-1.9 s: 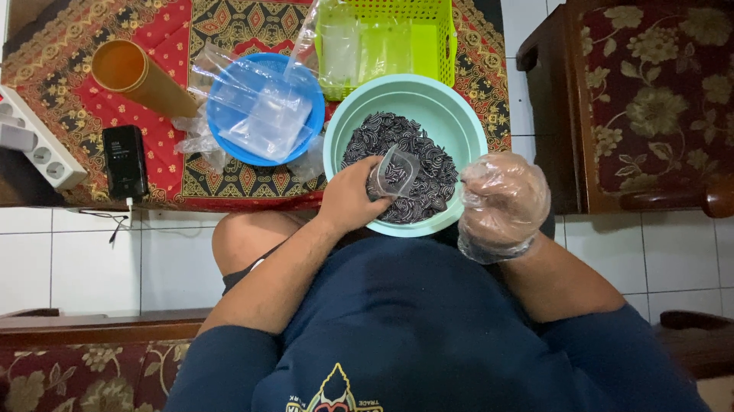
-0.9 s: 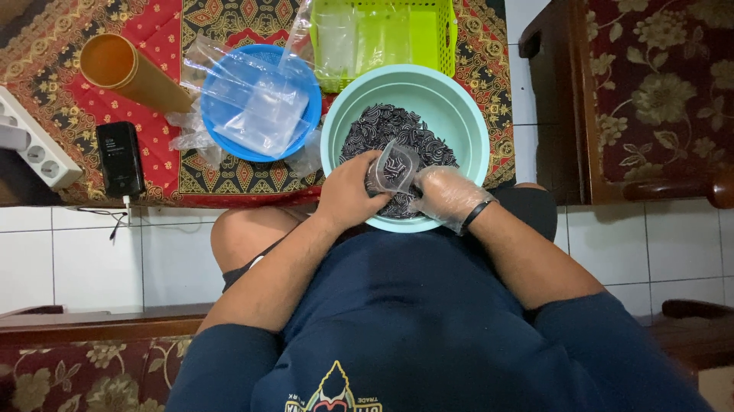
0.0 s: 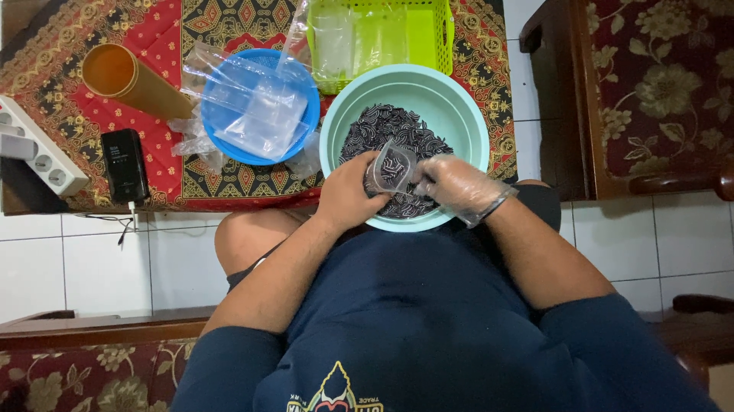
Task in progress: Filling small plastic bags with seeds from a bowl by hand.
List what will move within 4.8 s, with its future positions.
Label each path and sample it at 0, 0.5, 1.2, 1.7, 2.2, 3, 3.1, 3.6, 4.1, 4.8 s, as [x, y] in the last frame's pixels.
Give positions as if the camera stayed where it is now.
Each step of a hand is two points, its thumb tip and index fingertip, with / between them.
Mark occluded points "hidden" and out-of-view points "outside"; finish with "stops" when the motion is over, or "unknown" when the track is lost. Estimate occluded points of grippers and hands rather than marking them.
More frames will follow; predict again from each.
right hand: [420, 189]/[418, 186] [433, 162]/[435, 157] [401, 175]/[399, 159] [406, 201]/[406, 184] [414, 201]/[417, 200] [419, 160]/[416, 161] [420, 161]/[420, 162] [412, 178]/[419, 145] [416, 204]/[415, 182] [412, 206]/[422, 193]

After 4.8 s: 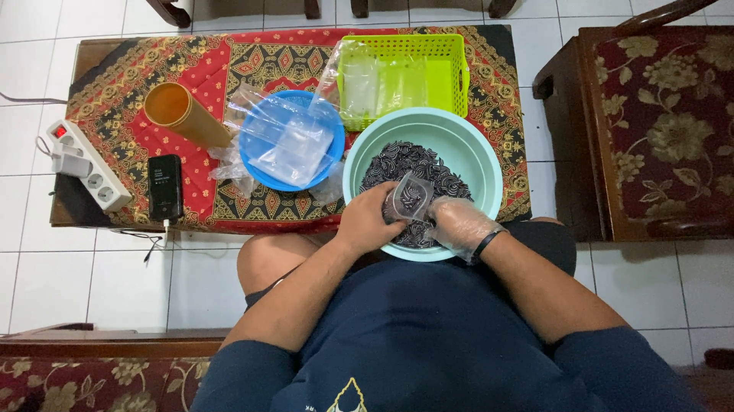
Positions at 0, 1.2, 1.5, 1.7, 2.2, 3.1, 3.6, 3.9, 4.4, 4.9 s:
right hand: [427, 236]/[437, 225] [459, 181]/[457, 175] [428, 190]/[431, 179] [444, 185]/[444, 180] [449, 177]/[448, 175] [434, 215]/[433, 216] [456, 197]/[461, 193] [432, 184]/[432, 183] [466, 211]/[471, 216] [426, 229]/[429, 215]

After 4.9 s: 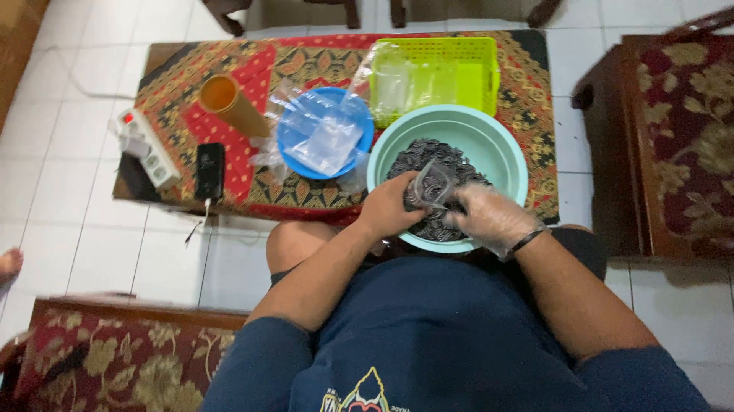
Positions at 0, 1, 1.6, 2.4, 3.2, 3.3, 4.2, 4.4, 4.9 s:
small clear plastic bag of seeds: [430, 187] [431, 197] [431, 200] [411, 204] [411, 169] [409, 170] [425, 169] stops
left hand: [427, 212]/[421, 174] [431, 220]/[424, 185] [433, 224]/[426, 187] [419, 223]/[413, 194] [417, 189]/[408, 157] [417, 187]/[407, 158] [424, 191]/[423, 156] [428, 191]/[419, 158] [427, 191]/[416, 159]
right hand: [445, 217]/[450, 206] [487, 196]/[478, 196] [473, 209]/[469, 207] [445, 236]/[455, 227] [457, 187]/[452, 189] [459, 182]/[450, 182] [451, 174]/[448, 169] [436, 206]/[440, 193] [438, 218]/[444, 208]

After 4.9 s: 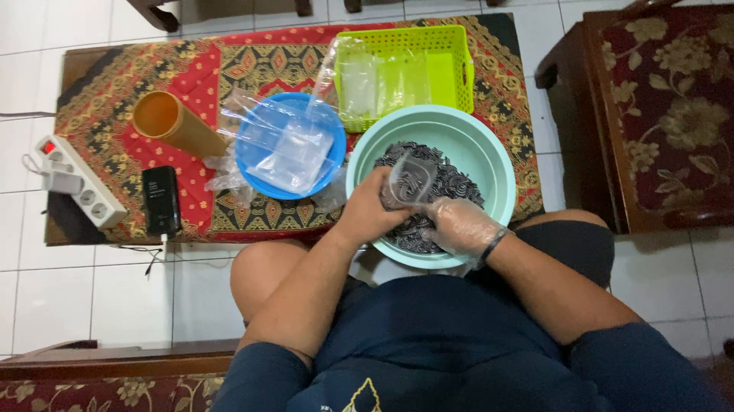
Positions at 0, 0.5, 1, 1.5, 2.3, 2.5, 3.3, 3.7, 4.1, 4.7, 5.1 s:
small clear plastic bag of seeds: [407, 183] [418, 201] [413, 201] [414, 202] [403, 189] [406, 193] [416, 205] [442, 202] [443, 185] [397, 182] [369, 174]
left hand: [416, 213]/[399, 176] [411, 229]/[405, 187] [410, 227]/[403, 186] [412, 232]/[405, 190] [413, 218]/[394, 176] [415, 220]/[393, 166] [427, 242]/[413, 192] [427, 256]/[419, 203] [422, 237]/[408, 178] [402, 212]/[378, 167] [394, 198]/[359, 160]
right hand: [427, 235]/[432, 222] [438, 231]/[443, 224] [479, 201]/[472, 202] [466, 184]/[464, 179] [405, 228]/[405, 202] [423, 212]/[424, 209] [437, 217]/[454, 204] [424, 219]/[439, 187] [421, 204]/[429, 182] [433, 189]/[449, 171] [410, 171]/[433, 181]

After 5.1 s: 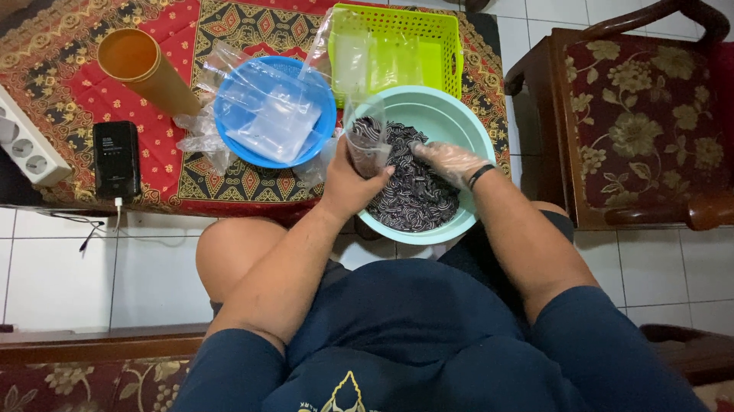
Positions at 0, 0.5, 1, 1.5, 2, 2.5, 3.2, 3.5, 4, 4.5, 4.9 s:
small clear plastic bag of seeds: [367, 142] [376, 139] [376, 139] [406, 154] [399, 146] [383, 145] [380, 150] [376, 149] [376, 146] [379, 163] [377, 162]
bunch of empty clear plastic bags: [384, 62] [384, 62] [384, 62] [384, 62] [384, 62] [367, 31] [356, 46] [348, 47] [348, 40] [282, 36] [274, 108]
left hand: [391, 167]/[357, 127] [391, 169]/[364, 127] [392, 168]/[364, 127] [397, 187]/[392, 143] [393, 179]/[384, 138] [390, 175]/[373, 131] [382, 178]/[365, 129] [379, 174]/[364, 127] [379, 172]/[362, 125] [385, 180]/[364, 129] [380, 183]/[358, 131]
right hand: [409, 142]/[424, 157] [368, 209]/[384, 169] [411, 182]/[411, 161] [430, 62]/[426, 58] [405, 68]/[420, 73] [396, 36]/[391, 33] [359, 15]/[384, 6] [335, 50]/[379, 43] [356, 63]/[357, 52] [300, 60]/[298, 48] [272, 112]/[259, 82]

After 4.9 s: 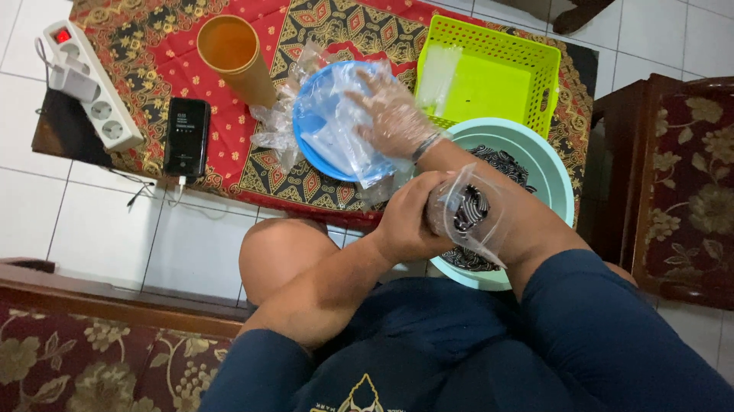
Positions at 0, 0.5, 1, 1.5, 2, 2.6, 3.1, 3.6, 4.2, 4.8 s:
small clear plastic bag of seeds: [463, 213] [454, 215] [486, 202] [488, 197] [486, 220] [486, 234] [490, 231] [448, 204] [464, 219] [472, 228]
bunch of empty clear plastic bags: [353, 120] [346, 130] [364, 133] stops
left hand: [461, 233]/[450, 176] [460, 234]/[440, 176] [469, 227]/[472, 181] [472, 232]/[469, 182] [487, 249]/[477, 206] [484, 258]/[476, 213] [483, 259]/[476, 212] [467, 234]/[446, 201] [484, 248]/[464, 193] [486, 250]/[472, 202]
right hand: [351, 126]/[344, 92] [363, 114]/[352, 94] [538, 228]/[542, 172] [569, 256]/[557, 235] [495, 244]/[494, 235] [542, 235]/[531, 232] [651, 274]/[633, 258] [499, 253]/[496, 232] [480, 257]/[488, 243] [496, 250]/[492, 243]

